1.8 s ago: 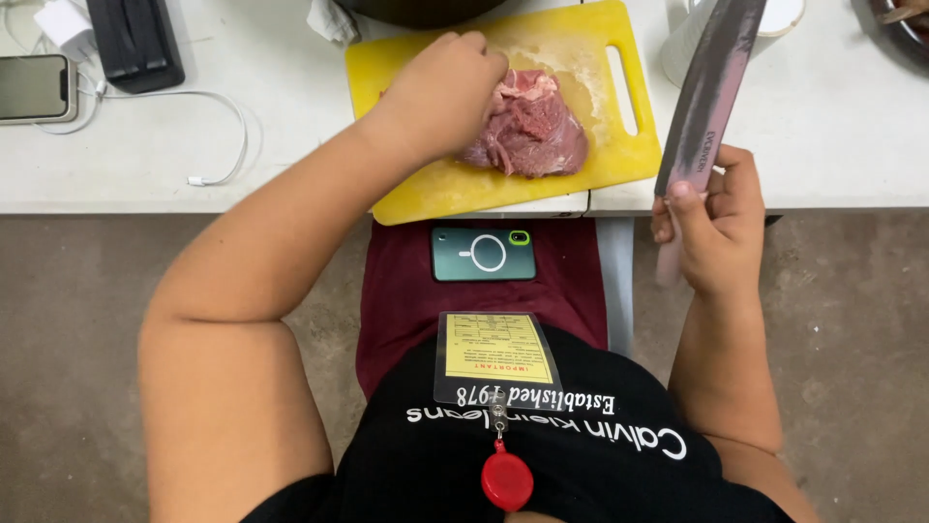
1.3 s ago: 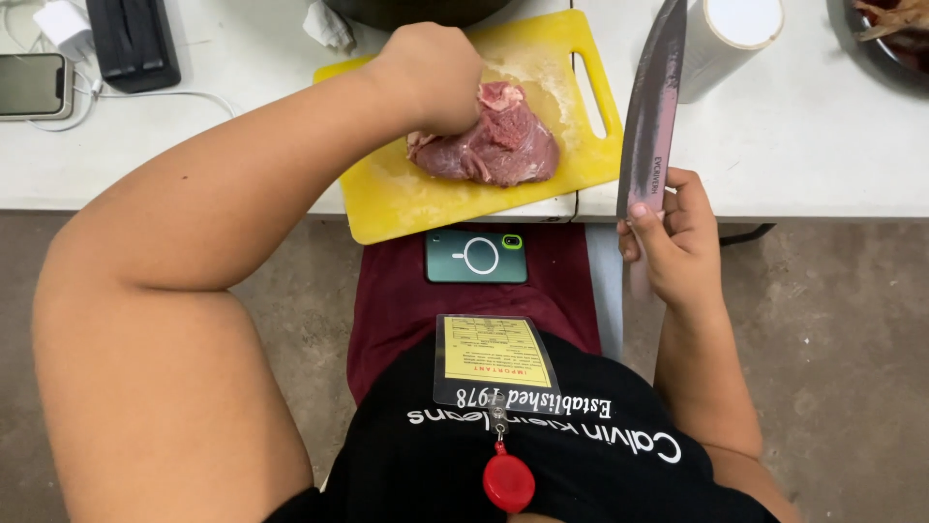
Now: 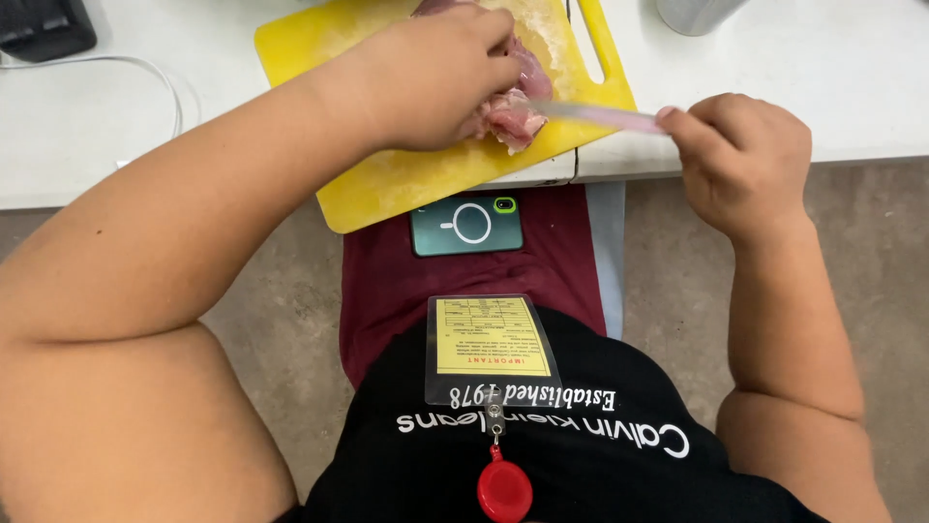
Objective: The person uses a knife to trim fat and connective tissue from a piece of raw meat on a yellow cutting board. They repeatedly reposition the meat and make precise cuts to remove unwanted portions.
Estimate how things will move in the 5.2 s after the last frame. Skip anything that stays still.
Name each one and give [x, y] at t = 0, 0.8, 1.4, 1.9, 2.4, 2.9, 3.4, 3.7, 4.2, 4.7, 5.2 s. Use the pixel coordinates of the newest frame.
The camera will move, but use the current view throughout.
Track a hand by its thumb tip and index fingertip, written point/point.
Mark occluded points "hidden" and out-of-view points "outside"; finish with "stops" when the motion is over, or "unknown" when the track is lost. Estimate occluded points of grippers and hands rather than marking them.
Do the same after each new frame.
pink kitchen knife: [624, 121] [603, 101] [651, 83] [651, 74] [602, 94] [551, 104] [590, 77] [550, 92] [627, 70] [674, 121] [711, 122]
large piece of raw meat: [505, 87] [528, 89] [540, 81] [559, 71] [530, 105] [524, 139] [522, 58] [514, 139] [479, 65] [474, 75] [508, 93]
left hand: [500, 111]/[519, 83] [491, 81]/[482, 86] [510, 79]/[494, 75] [531, 85]/[525, 91] [532, 100]/[517, 96] [521, 88]/[497, 84] [507, 89]/[521, 78] [523, 114]/[492, 95] [435, 48]/[414, 47] [408, 81]/[421, 69] [479, 61]/[474, 66]
right hand: [703, 118]/[664, 115] [628, 70]/[602, 97] [686, 52]/[650, 69] [686, 46]/[637, 61] [618, 65]/[579, 89] [568, 75]/[543, 90] [623, 59]/[585, 70] [582, 63]/[547, 81] [645, 53]/[617, 62] [759, 125]/[715, 116] [678, 172]/[697, 132]

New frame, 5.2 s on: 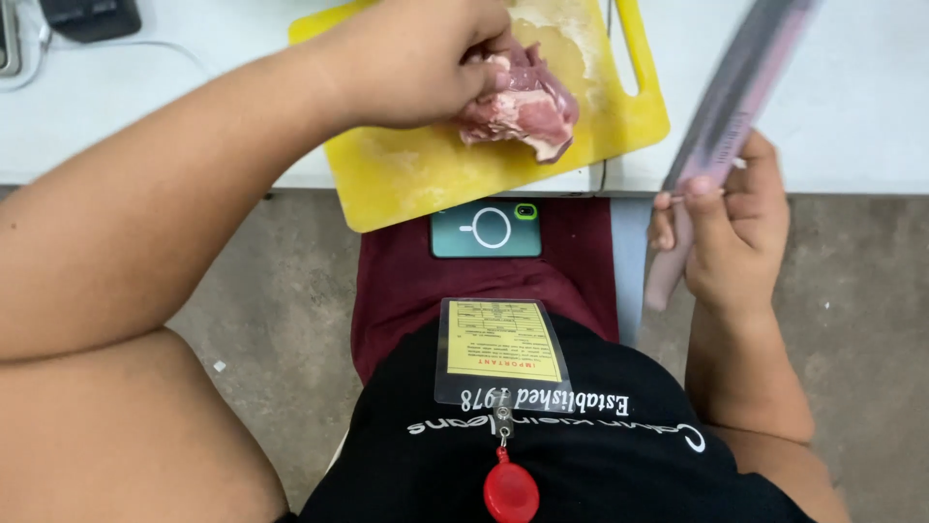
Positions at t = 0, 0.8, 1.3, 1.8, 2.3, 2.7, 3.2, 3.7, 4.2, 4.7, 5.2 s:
pink kitchen knife: [721, 131] [531, 175] [514, 182] [503, 166] [480, 156] [486, 157] [493, 158] [537, 197] [597, 184] [594, 158] [549, 103]
large piece of raw meat: [520, 105] [557, 122] [537, 125] [547, 121] [523, 116] [516, 111] [502, 105] [497, 126] [493, 128] [508, 125] [525, 109]
long strip of fatty trimming: hidden hidden hidden hidden [520, 38] [474, 40] [407, 44] [404, 76] hidden hidden hidden
left hand: [492, 74]/[487, 79] [523, 94]/[498, 115] [519, 86]/[506, 106] [527, 88]/[515, 105] [517, 33]/[508, 39] unknown
right hand: [689, 179]/[708, 140] [533, 215]/[558, 132] [521, 212]/[539, 133] [505, 180]/[506, 118] [487, 184]/[501, 105] [495, 180]/[502, 96] [515, 185]/[491, 99] [564, 220]/[528, 135] [620, 228]/[611, 134] [639, 123]/[627, 148] [561, 76]/[551, 101]

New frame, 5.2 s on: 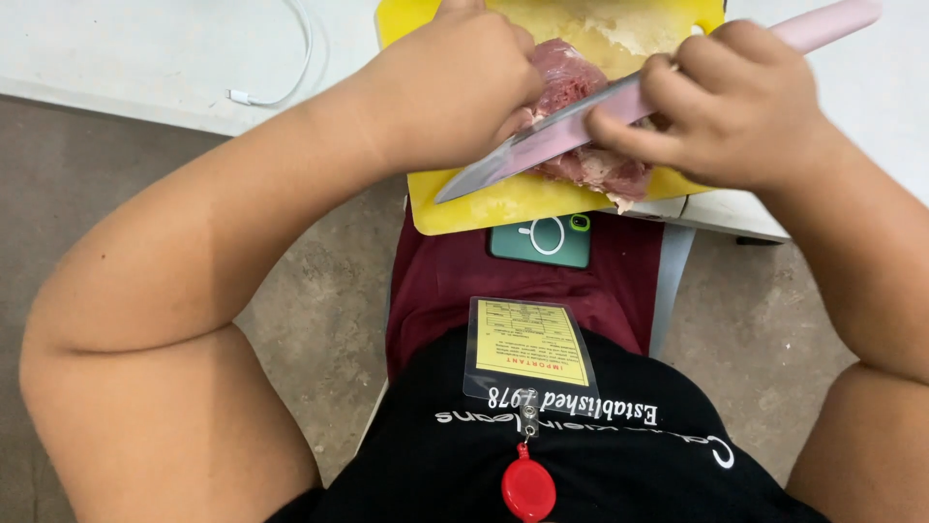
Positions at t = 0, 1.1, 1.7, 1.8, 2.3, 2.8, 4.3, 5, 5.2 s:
pink kitchen knife: [602, 113] [541, 118] [565, 89] [544, 107] [698, 119] [861, 75] [775, 64] [775, 121] [782, 132]
large piece of raw meat: [578, 119] [573, 160] [559, 143] [559, 149] [626, 62] [626, 62] [604, 76] [597, 83] [597, 83]
small bit of pale fat: hidden hidden [548, 67] [554, 81] [480, 98] hidden hidden hidden hidden
left hand: [524, 116]/[495, 115] [540, 82]/[555, 69] [545, 68]/[532, 70] [548, 73]/[529, 75] [473, 90]/[473, 87] outside [589, 96]/[578, 92] [446, 15]/[445, 36] [488, 66]/[486, 21]
right hand: [617, 87]/[605, 111] [544, 119]/[533, 106] [567, 79]/[556, 86] [563, 73]/[544, 89] [738, 109]/[714, 109] [851, 115]/[875, 94] [794, 91]/[789, 76] [761, 160]/[763, 131] [765, 166]/[768, 139]

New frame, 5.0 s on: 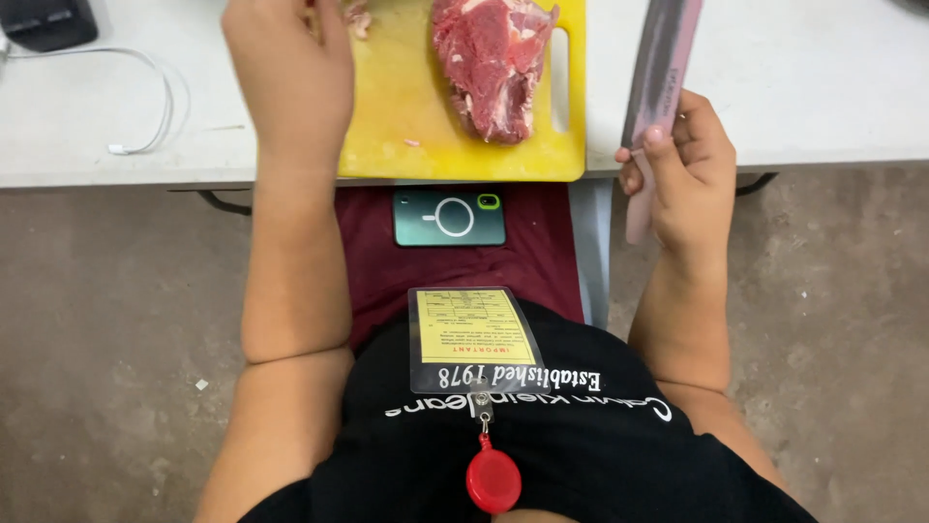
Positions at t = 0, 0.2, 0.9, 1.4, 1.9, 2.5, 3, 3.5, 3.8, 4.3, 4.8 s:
pink kitchen knife: [658, 87] [665, 97] [619, 107] [613, 114] [556, 129] [566, 122] [568, 117] [548, 120] [586, 129] stops
large piece of raw meat: [491, 61] [491, 61] [487, 49] [399, 40] [464, 96] [449, 76] [441, 74] [415, 82] [486, 97] [389, 76] [446, 77]
left hand: [324, 4]/[326, 27] [378, 55]/[367, 8] [478, 123]/[490, 55] [395, 77]/[371, 14] [449, 163]/[437, 158] [409, 128]/[402, 128] [365, 82]/[380, 85] [400, 17]/[414, 33] [484, 23]/[504, 38] [476, 65]/[488, 34] [445, 62]/[449, 59]
right hand: [651, 125]/[650, 98] [655, 131]/[656, 105] [619, 159]/[614, 123] [610, 161]/[605, 128] [563, 170]/[555, 134] [574, 174]/[566, 142] [572, 175]/[565, 143] [557, 180]/[549, 139] [591, 168]/[588, 122] [595, 168]/[593, 129] [588, 173]/[589, 132]

